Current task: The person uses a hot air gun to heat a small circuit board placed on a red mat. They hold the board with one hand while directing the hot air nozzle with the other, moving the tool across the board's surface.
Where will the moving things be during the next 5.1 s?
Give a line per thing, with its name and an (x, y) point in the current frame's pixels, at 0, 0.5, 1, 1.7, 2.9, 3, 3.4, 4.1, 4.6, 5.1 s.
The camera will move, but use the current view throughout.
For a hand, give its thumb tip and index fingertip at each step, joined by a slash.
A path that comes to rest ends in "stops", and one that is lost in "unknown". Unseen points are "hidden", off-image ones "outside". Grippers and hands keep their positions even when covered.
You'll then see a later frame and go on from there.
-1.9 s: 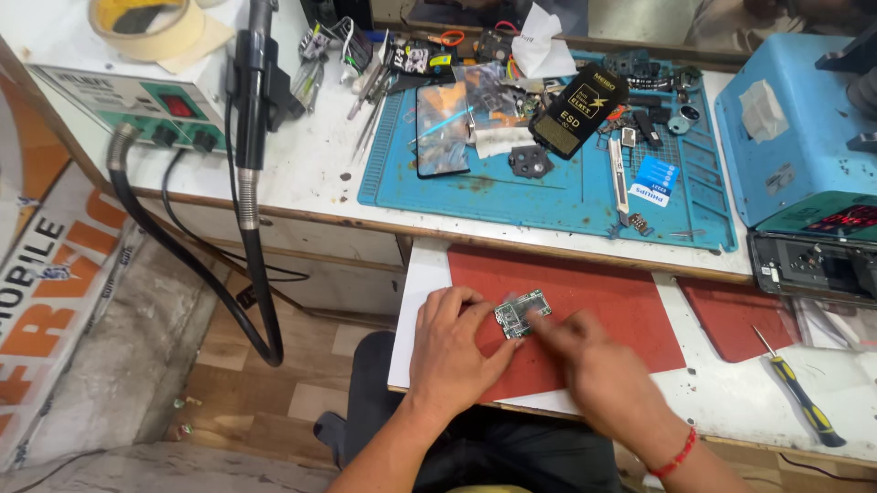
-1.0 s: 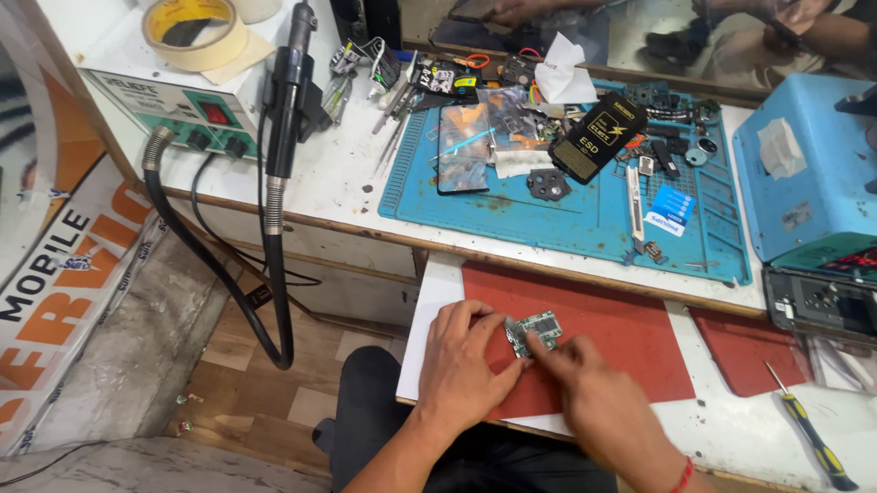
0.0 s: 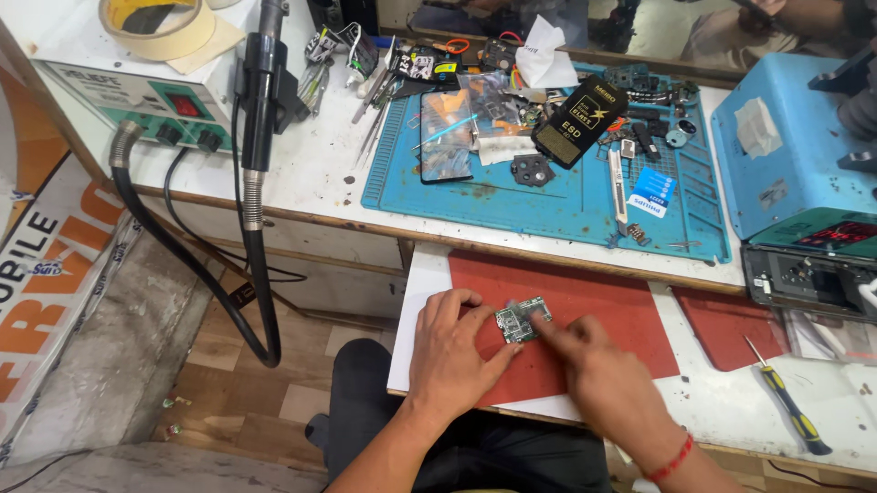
purple and teal toothbrush: (530, 322) (541, 314) (542, 304) (540, 296) (525, 329) (529, 318) (519, 332) (519, 347) (538, 324) (531, 317)
right hand: (575, 361)/(535, 311) (585, 360)/(553, 307) (579, 351)/(552, 302) (577, 336)/(548, 296) (574, 374)/(527, 322) (573, 362)/(538, 314) (567, 377)/(521, 327) (565, 389)/(523, 343) (584, 375)/(544, 318) (577, 358)/(539, 318)

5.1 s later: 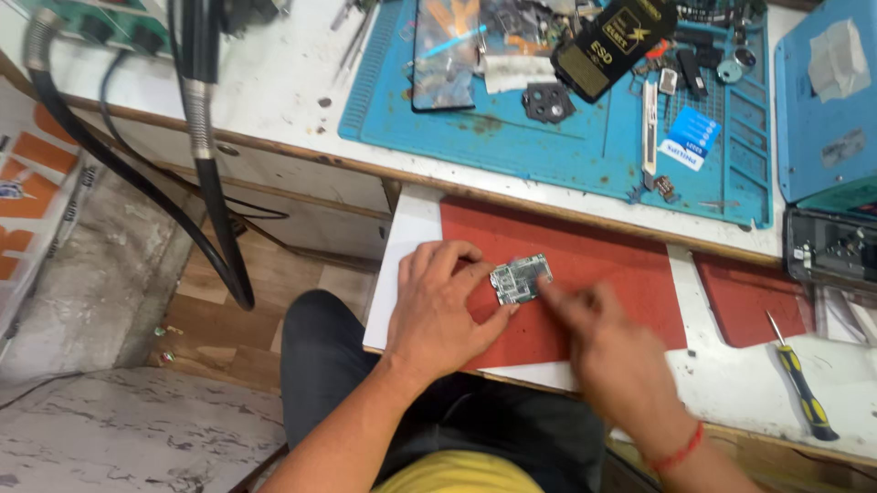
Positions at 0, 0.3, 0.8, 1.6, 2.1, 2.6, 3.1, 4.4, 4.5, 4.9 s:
purple and teal toothbrush: (536, 279) (543, 260) (522, 280) (528, 285) (549, 262) (529, 277) (537, 288) (528, 287) (550, 269) (534, 307)
right hand: (582, 328)/(545, 282) (589, 313)/(555, 259) (575, 333)/(529, 276) (584, 346)/(543, 287) (591, 309)/(558, 256) (582, 329)/(539, 282) (588, 348)/(548, 291) (575, 344)/(536, 290) (591, 322)/(559, 271) (574, 360)/(538, 302)

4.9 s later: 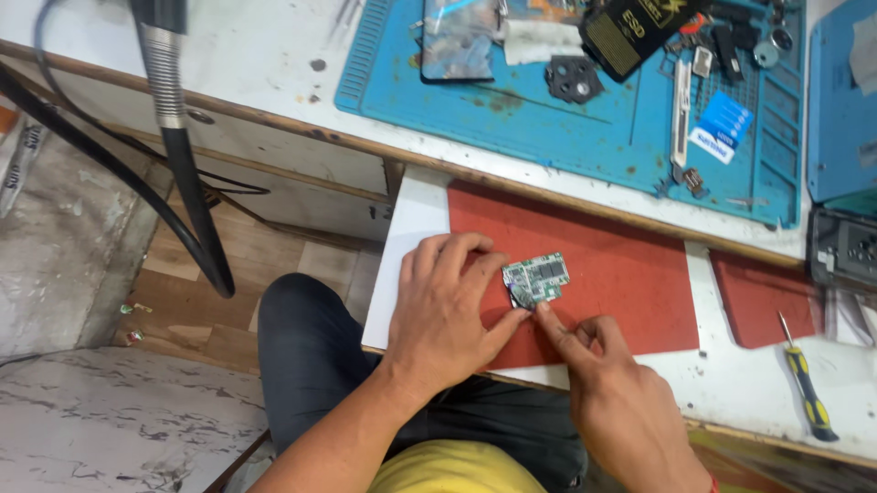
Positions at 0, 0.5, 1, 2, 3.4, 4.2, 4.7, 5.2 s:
small green circuit board: (536, 279) (536, 284) (539, 288) (536, 292) (598, 274) (528, 303) (518, 303) (521, 298)
purple and teal toothbrush: (532, 304) (532, 299) (538, 292) (556, 282) (590, 285) (521, 308) (526, 312) (513, 301)
left hand: (521, 316)/(500, 257) (521, 322)/(499, 265) (523, 321)/(500, 267) (520, 325)/(500, 278) (550, 332)/(525, 257) (520, 333)/(499, 288) (511, 331)/(489, 289) (511, 333)/(489, 285)
right hand: (571, 361)/(537, 299) (577, 361)/(538, 299) (581, 351)/(545, 289) (602, 351)/(571, 274) (619, 351)/(605, 281) (567, 362)/(531, 304) (579, 374)/(535, 306) (566, 358)/(521, 295)

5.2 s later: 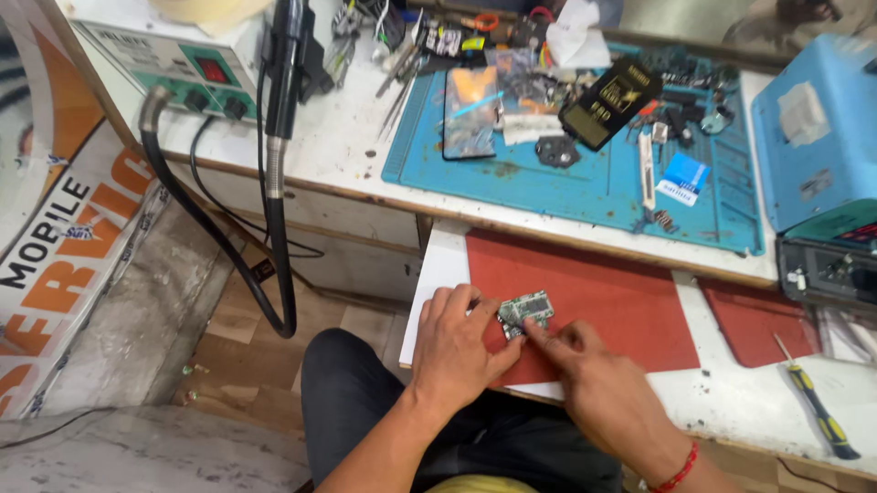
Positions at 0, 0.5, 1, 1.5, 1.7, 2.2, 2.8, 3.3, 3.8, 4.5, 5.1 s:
small green circuit board: (525, 314) (527, 316) (529, 315) (529, 312) (529, 310) (530, 316) (528, 313) (525, 311) (528, 320) (525, 319) (539, 327)
purple and teal toothbrush: (522, 322) (525, 337) (528, 330) (554, 330) (534, 330) (542, 315) (541, 342) (532, 329) (527, 314) (544, 299) (609, 282)
left hand: (519, 344)/(497, 304) (518, 347)/(497, 309) (517, 344)/(496, 300) (515, 341)/(495, 301) (518, 336)/(501, 296) (516, 346)/(498, 303) (517, 341)/(496, 298) (514, 346)/(492, 302) (518, 350)/(498, 307) (518, 348)/(496, 305) (309, 132)/(270, 119)
right hand: (572, 370)/(528, 317) (572, 376)/(531, 324) (573, 370)/(532, 312) (589, 373)/(552, 317) (573, 374)/(536, 326) (585, 362)/(547, 312) (581, 385)/(544, 333) (575, 369)/(533, 319) (575, 358)/(534, 307) (580, 338)/(552, 298) (625, 297)/(621, 280)

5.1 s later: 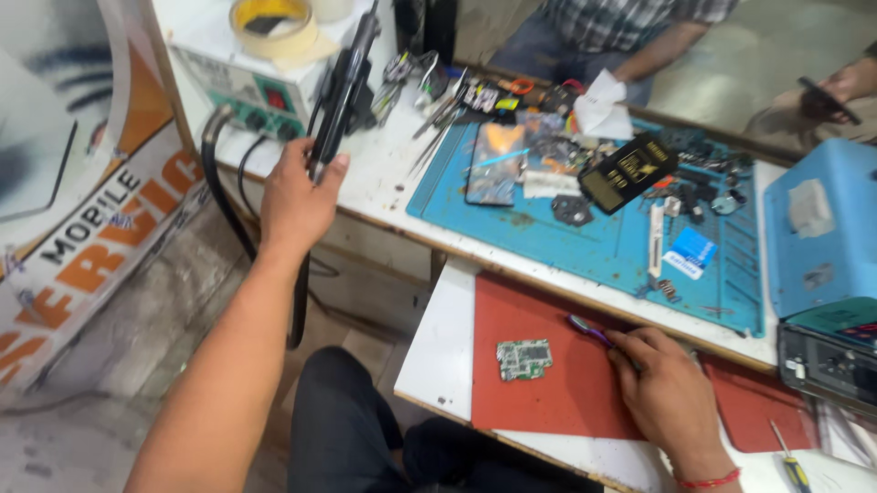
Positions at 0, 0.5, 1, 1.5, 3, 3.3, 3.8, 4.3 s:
small green circuit board: (523, 359) (523, 359) (523, 359) (519, 372) (513, 346) (517, 345) (514, 342) (511, 337)
purple and teal toothbrush: (603, 338) (617, 340) (651, 362) stops
black hot air gun handpiece with hose: (343, 99) (378, 114) (535, 331) (435, 351) (440, 337) (434, 341) (442, 318) (434, 317)
left hand: (345, 156)/(314, 140) (367, 162)/(355, 144) (479, 368)/(447, 347) (452, 341)/(464, 331) (468, 346)/(467, 327) (465, 335)/(463, 323) (469, 341)/(466, 328) (471, 341)/(466, 325)
right hand: (614, 352)/(612, 336) (611, 348)/(629, 317) (515, 360)/(545, 320) (534, 366)/(524, 349) (542, 359)/(525, 325) (546, 359)/(531, 327) (541, 355)/(527, 323) (539, 349)/(525, 315)

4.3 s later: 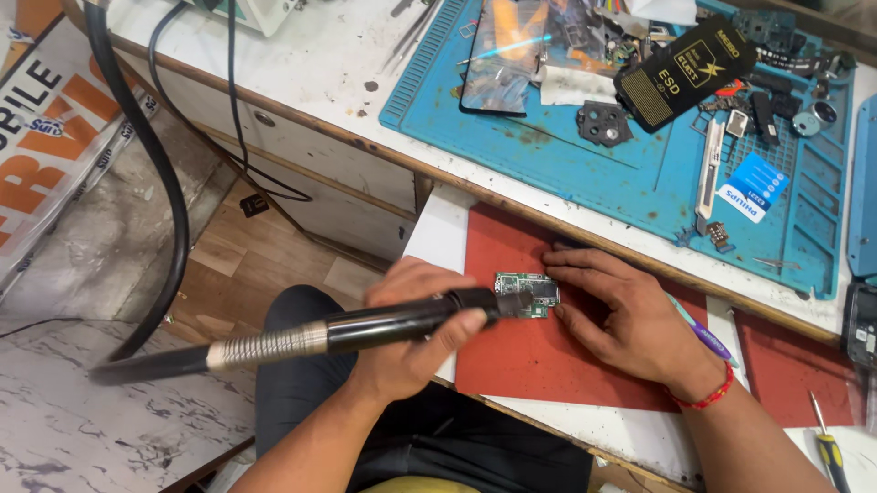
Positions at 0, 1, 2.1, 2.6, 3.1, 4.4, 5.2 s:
small green circuit board: (526, 294) (530, 299) (528, 297) (530, 298) (548, 300) (554, 296) (541, 302)
black hot air gun handpiece with hose: (422, 318) (408, 308) (433, 321) (423, 323) (418, 310) (422, 330) (411, 313)
right hand: (561, 311)/(546, 269) (567, 311)/(549, 272) (566, 311)/(550, 269) (564, 314)/(552, 277) (571, 330)/(551, 275) (569, 325)/(556, 275) (569, 323)/(561, 278)

